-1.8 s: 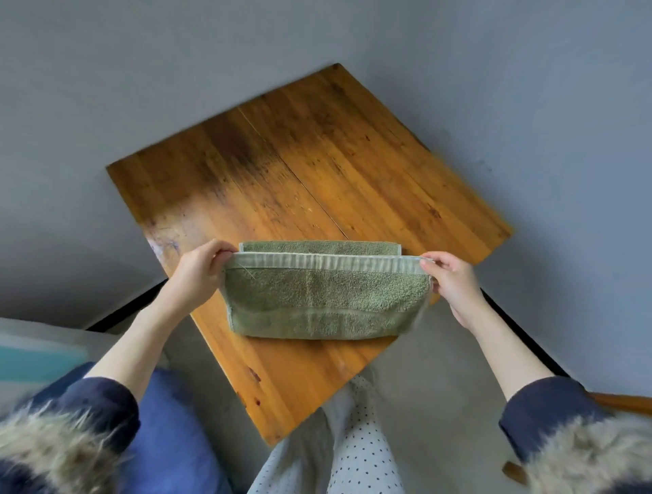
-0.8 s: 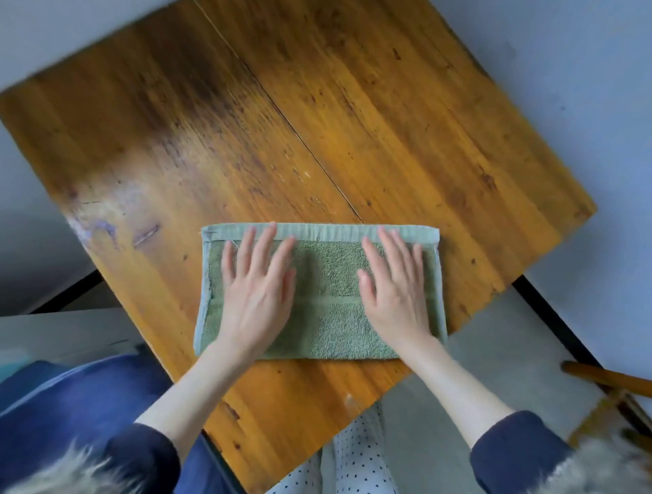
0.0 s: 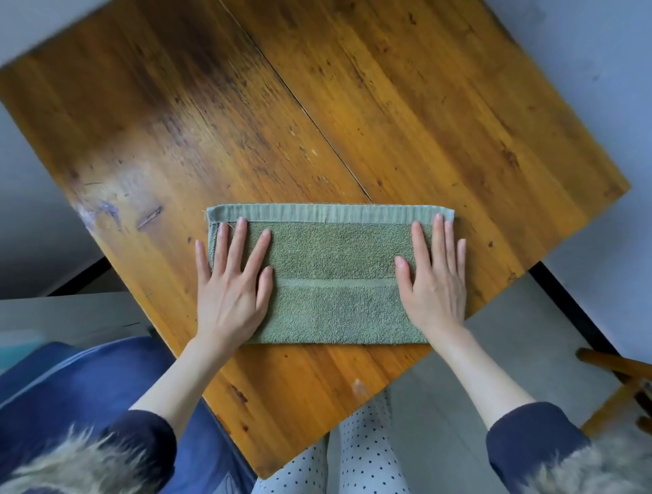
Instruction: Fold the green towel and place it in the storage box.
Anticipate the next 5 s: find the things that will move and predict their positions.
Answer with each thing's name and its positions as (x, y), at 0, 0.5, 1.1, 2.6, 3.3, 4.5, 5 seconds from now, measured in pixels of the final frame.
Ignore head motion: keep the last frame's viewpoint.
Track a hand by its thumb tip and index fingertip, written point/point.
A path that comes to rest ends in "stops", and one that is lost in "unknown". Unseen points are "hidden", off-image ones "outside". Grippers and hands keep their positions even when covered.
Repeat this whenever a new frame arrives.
green towel: (331, 275) (333, 277) (272, 245) (315, 247) (323, 245) (328, 247) (326, 253)
left hand: (268, 267)/(263, 230) (240, 330)/(228, 293) (161, 301)/(151, 316) (292, 325)/(302, 268) (327, 316)/(338, 276) (315, 222)/(314, 187) (321, 301)/(321, 265)
right hand: (401, 255)/(418, 223) (326, 333)/(329, 292) (248, 308)/(248, 264) (344, 218)/(349, 237) (363, 210)/(363, 213) (340, 210)/(350, 173) (348, 285)/(355, 243)

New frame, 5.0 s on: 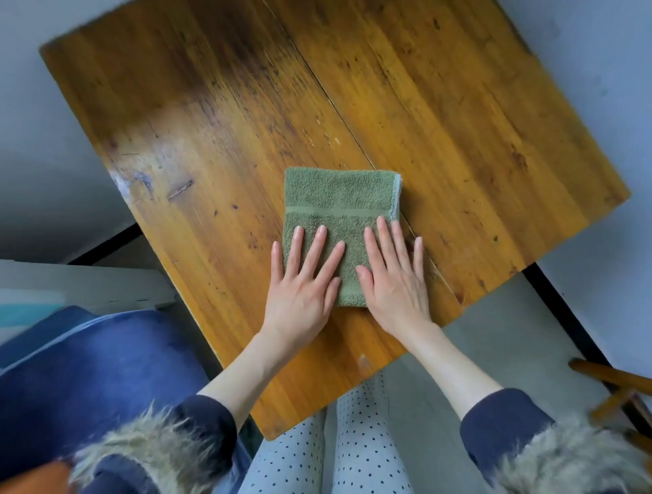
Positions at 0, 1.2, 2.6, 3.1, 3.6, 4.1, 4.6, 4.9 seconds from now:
green towel: (342, 234) (322, 319) outside outside outside outside outside outside
left hand: (336, 278)/(337, 246) (276, 330)/(264, 320) outside outside outside outside outside outside
right hand: (361, 265)/(370, 227) (343, 288)/(349, 279) outside outside outside outside outside outside

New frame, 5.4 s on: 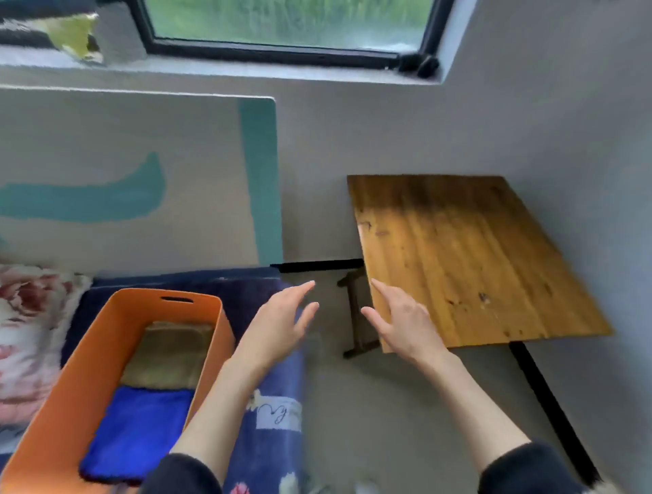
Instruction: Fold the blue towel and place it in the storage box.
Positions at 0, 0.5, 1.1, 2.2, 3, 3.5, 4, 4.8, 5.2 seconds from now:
left hand: (314, 302)/(313, 277) outside unknown
right hand: (363, 306)/(371, 276) outside unknown

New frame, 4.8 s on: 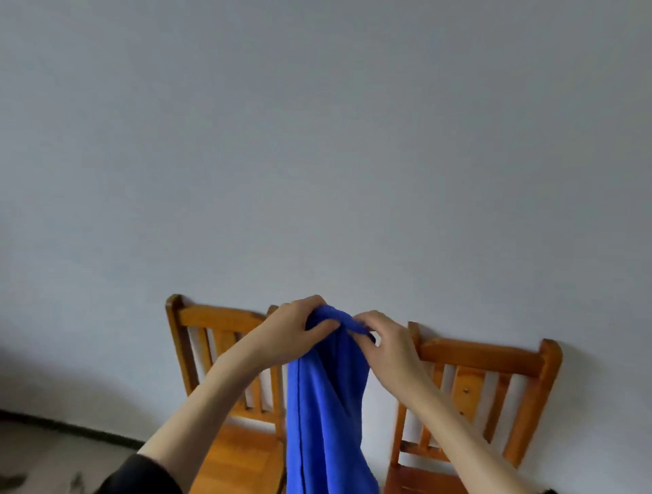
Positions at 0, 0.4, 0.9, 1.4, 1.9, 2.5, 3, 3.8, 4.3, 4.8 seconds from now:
blue towel with white tag: (328, 402) (137, 416) outside outside outside outside outside outside outside outside
left hand: (335, 317)/(333, 324) (48, 379)/(59, 361) outside outside outside outside outside outside outside outside
right hand: (349, 329)/(340, 326) (90, 346)/(66, 353) outside outside outside outside outside outside outside outside

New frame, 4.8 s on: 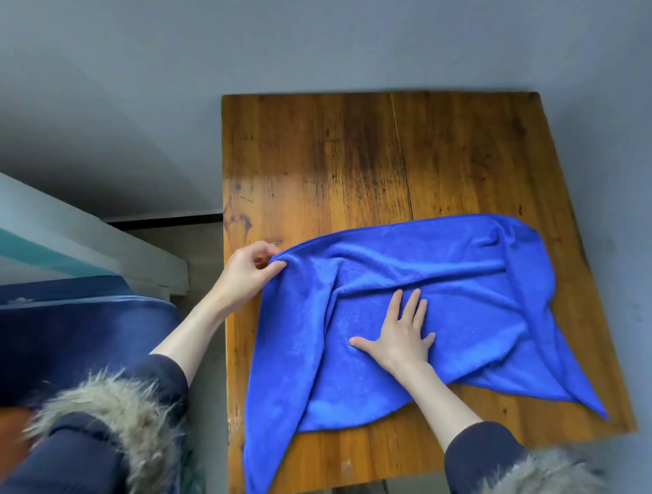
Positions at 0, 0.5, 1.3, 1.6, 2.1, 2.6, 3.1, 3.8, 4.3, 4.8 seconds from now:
blue towel with white tag: (392, 316) (379, 317) (382, 321) (376, 320) (383, 322) (387, 312) (375, 303) (466, 313) (495, 335) (523, 347)
left hand: (284, 262)/(284, 264) (247, 213)/(250, 197) (227, 246)/(219, 230) (216, 225)/(214, 226) (290, 277)/(284, 251) (347, 282)/(347, 255) (463, 362)/(462, 336) (581, 345)/(615, 334) (573, 312)/(577, 300) (574, 264)/(590, 257)
right hand: (349, 338)/(402, 289) (347, 340)/(401, 289) (349, 343)/(402, 293) (348, 342)/(402, 293) (393, 304)/(416, 280) (431, 247)/(444, 224) (528, 361)/(557, 345) (605, 364)/(604, 359) (648, 359)/(643, 363) outside

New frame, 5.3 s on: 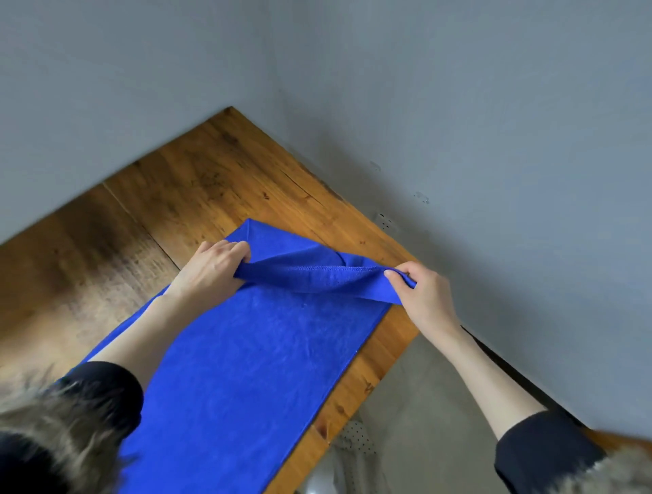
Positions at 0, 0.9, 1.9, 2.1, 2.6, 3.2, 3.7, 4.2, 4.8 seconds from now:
blue towel with white tag: (239, 356) (103, 485) (166, 433) (167, 422) (206, 378) (226, 365) (217, 377) (220, 372) (211, 372)
left hand: (238, 277)/(238, 268) (201, 356)/(198, 349) (14, 458)/(54, 431) (55, 466)/(80, 434) (135, 483)/(144, 437) (133, 483)/(127, 460) (107, 493)/(93, 486) outside (103, 488)/(115, 467)
right hand: (389, 270)/(389, 280) (188, 405)/(196, 405) outside outside/(191, 466) (250, 431)/(249, 380) (328, 438)/(336, 438) (332, 450)/(334, 462) (315, 472)/(313, 453) (327, 457)/(324, 446)

